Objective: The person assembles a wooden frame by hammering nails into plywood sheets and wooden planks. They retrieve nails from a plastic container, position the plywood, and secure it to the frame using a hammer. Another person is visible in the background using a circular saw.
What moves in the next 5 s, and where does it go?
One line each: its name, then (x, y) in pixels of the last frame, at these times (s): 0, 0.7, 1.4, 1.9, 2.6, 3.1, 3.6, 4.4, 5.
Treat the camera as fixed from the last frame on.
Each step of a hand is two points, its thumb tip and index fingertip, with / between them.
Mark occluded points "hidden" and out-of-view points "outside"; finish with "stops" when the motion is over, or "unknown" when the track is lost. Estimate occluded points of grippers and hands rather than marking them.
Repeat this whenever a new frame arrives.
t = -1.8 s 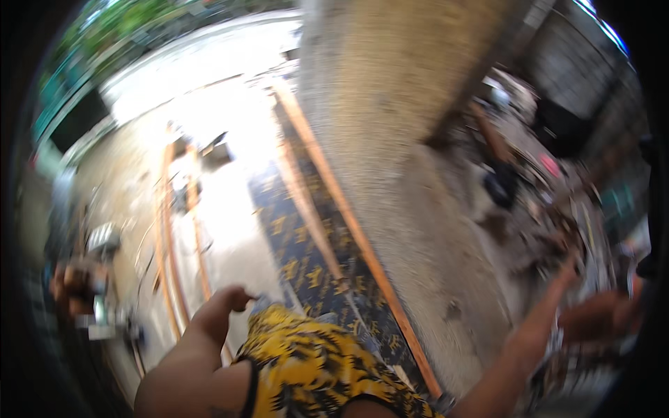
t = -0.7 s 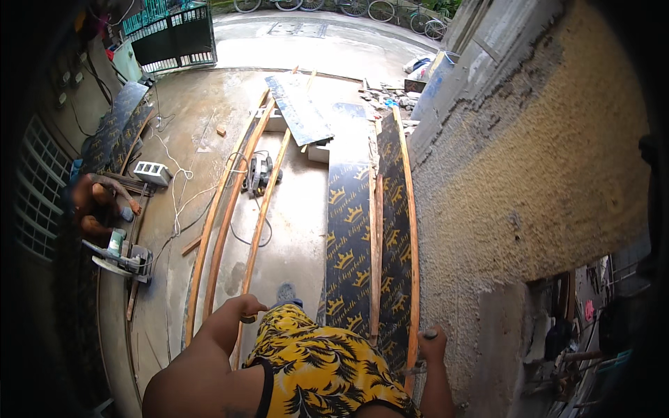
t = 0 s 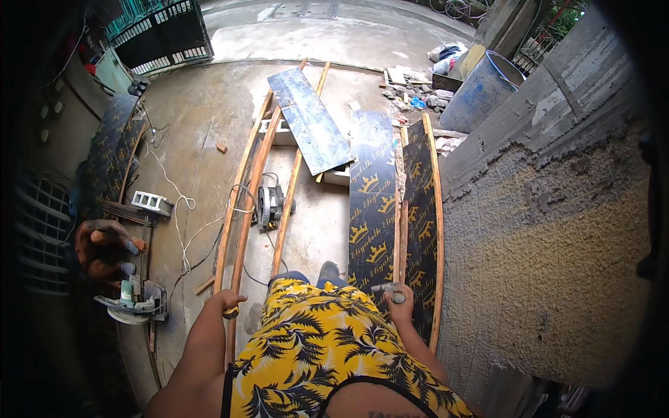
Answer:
claw hammer: (390, 292) (398, 149) (371, 80) (338, 15) (309, 47) (310, 79) (302, 85) stops
yellow tape measure: (230, 311) (251, 168) (301, 90) (306, 58) (305, 93) (305, 118) stops
short worn plywood panel: (309, 121) (309, 121) (309, 121) (295, 109) (303, 128) (305, 130) (305, 124) (303, 116) (303, 116)
left hand: (247, 300)/(234, 306) (259, 161)/(258, 168) (302, 92)/(298, 96) (300, 62)/(302, 67) (328, 90)/(313, 98) (309, 116)/(293, 121) (307, 109)/(292, 118) stops
right hand: (385, 295)/(396, 291) (391, 153)/(397, 149) (368, 82)/(369, 81) (344, 12)/(345, 12) (319, 38)/(310, 43) (323, 74)/(323, 77) (302, 88)/(304, 88) (305, 83)/(309, 83) (310, 80)/(306, 80)

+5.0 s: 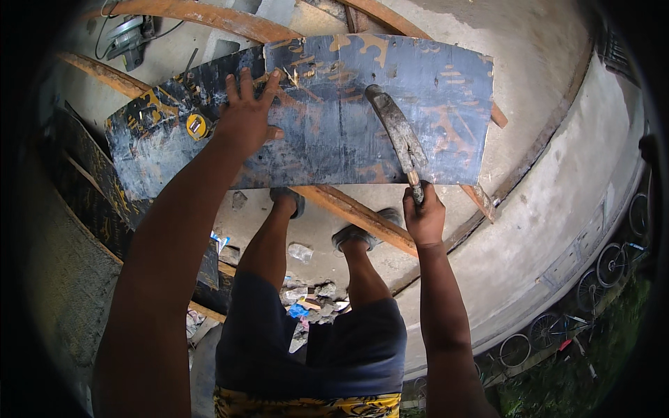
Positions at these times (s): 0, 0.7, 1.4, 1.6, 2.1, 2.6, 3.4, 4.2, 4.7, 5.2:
claw hammer: (407, 157) (415, 128) (425, 132) (411, 121) (417, 122) (418, 142) (414, 256) (423, 265) (469, 295) hidden
yellow tape measure: (198, 125) (198, 125) (198, 125) (198, 125) (198, 125) (198, 125) hidden (238, 338) outside outside
right hand: (406, 193)/(415, 181) (408, 176)/(416, 169) (408, 184)/(414, 180) (407, 178)/(413, 177) (397, 185)/(405, 179) (390, 189)/(399, 180) (390, 285)/(395, 288) (422, 297)/(427, 294) (475, 318)/(478, 316) (352, 343)/(359, 338)

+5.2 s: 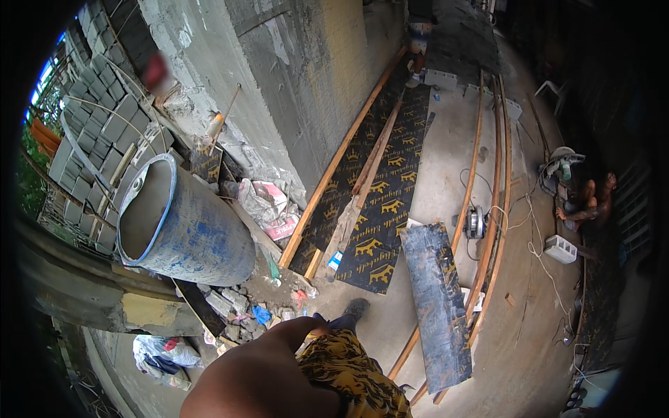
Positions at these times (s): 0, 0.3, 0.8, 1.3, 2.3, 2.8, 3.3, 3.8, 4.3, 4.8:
claw hammer: hidden hidden hidden (410, 310) (322, 134) (318, 112) (313, 100) (312, 78) (321, 90) (387, 255)
yellow tape measure: (292, 337) (292, 321) (301, 309) (322, 256) (302, 165) hidden hidden hidden hidden hidden
left hand: (328, 332)/(325, 333) (322, 326)/(323, 329) (330, 317)/(321, 323) (324, 232)/(333, 239) (311, 172)/(312, 173) (305, 125)/(312, 127) (296, 112)/(297, 114) (287, 99)/(295, 100) (291, 96)/(295, 97) (278, 78)/(286, 81)
right hand: (392, 374)/(393, 376) (392, 347)/(393, 348) (391, 354)/(393, 354) (402, 331)/(413, 317) (306, 155)/(310, 163) (308, 131)/(309, 137) (301, 117)/(303, 121) (300, 92)/(303, 94) (308, 106)/(315, 105) (377, 279)/(382, 277)

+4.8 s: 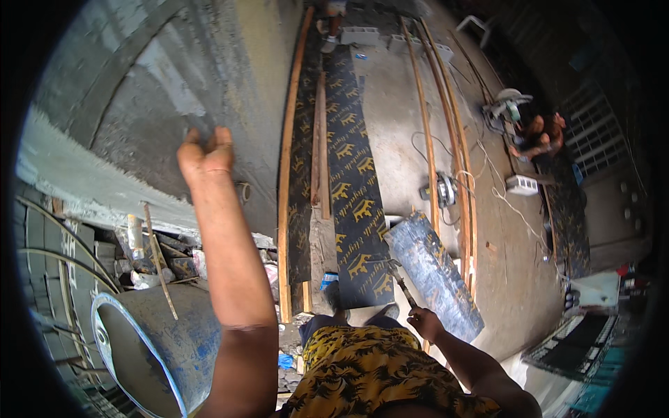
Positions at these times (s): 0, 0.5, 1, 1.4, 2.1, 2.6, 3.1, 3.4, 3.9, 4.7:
claw hammer: (406, 293) (431, 372) (445, 364) (432, 369) (436, 362) (441, 378) (456, 352) (447, 343) (459, 339) (460, 362)
short worn plywood panel: (434, 274) (434, 274) (434, 274) (433, 297) (444, 301) (437, 287) (437, 288) (435, 290) (438, 291) (450, 294)
left hand: (191, 134)/(202, 130) (301, 227)/(304, 232) (429, 327)/(420, 309) (454, 293)/(461, 277) (460, 286)/(462, 280) (435, 291)/(438, 291) (430, 310)/(435, 295) (427, 313)/(429, 297) (428, 313)/(428, 297) (458, 339)/(452, 340)
right hand: (408, 321)/(410, 315) (423, 381)/(426, 375) (439, 376)/(437, 375) (429, 379)/(423, 383) (434, 368)/(428, 371) (436, 381)/(433, 382) (455, 353)/(452, 354) (444, 340)/(442, 344) (460, 340)/(454, 341) (460, 373)/(453, 368)

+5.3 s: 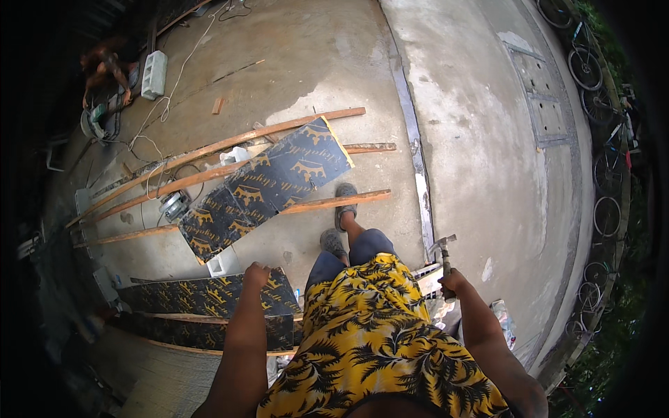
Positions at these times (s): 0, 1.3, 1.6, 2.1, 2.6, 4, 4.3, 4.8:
claw hammer: (446, 265) (480, 300) (473, 297) (497, 281) (488, 164) (430, 27) outside outside
left hand: (269, 265)/(260, 265) (506, 185)/(504, 177) (565, 201)/(563, 196) (543, 284)/(542, 283) (515, 275)/(510, 275) (358, 47)/(345, 58) (310, 10)/(313, 21) (215, 14)/(224, 7)
right hand: (437, 281)/(442, 277) (480, 305)/(470, 308) (474, 294)/(466, 295) (506, 267)/(499, 263) (503, 166)/(497, 161) (439, 36)/(442, 37) outside outside/(234, 1)

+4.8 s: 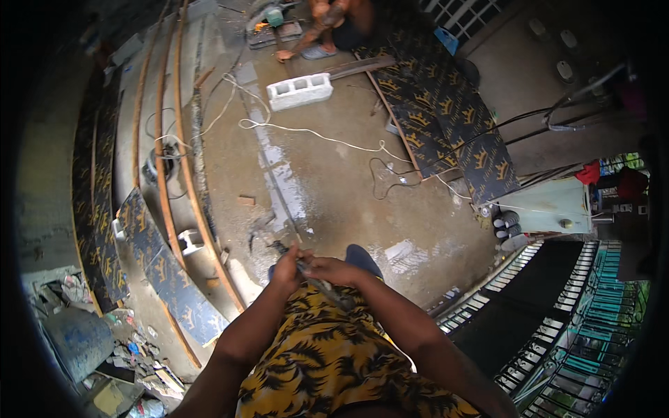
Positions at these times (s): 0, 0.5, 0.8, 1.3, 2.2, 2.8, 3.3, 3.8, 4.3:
claw hammer: (311, 277) (268, 303) (293, 317) (315, 289) (323, 150) (373, 132) (374, 128) (367, 136) (350, 134)
clear plastic container of nails: (394, 125) (394, 125) (394, 125) (394, 125) (394, 125) (394, 125) (391, 126) (390, 131) (382, 132)
left hand: (293, 243)/(300, 256) (265, 293)/(273, 298) (309, 320)/(314, 333) (329, 291)/(333, 300) (330, 152)/(328, 157) (377, 134)/(383, 136) (377, 132)/(378, 134) (372, 141)/(371, 140) (352, 141)/(353, 140)
right hand: (309, 270)/(311, 266) (371, 153)/(381, 148) (381, 136)/(388, 131) (385, 137)/(390, 130) (392, 145)/(396, 143) (427, 180)/(422, 178) stops

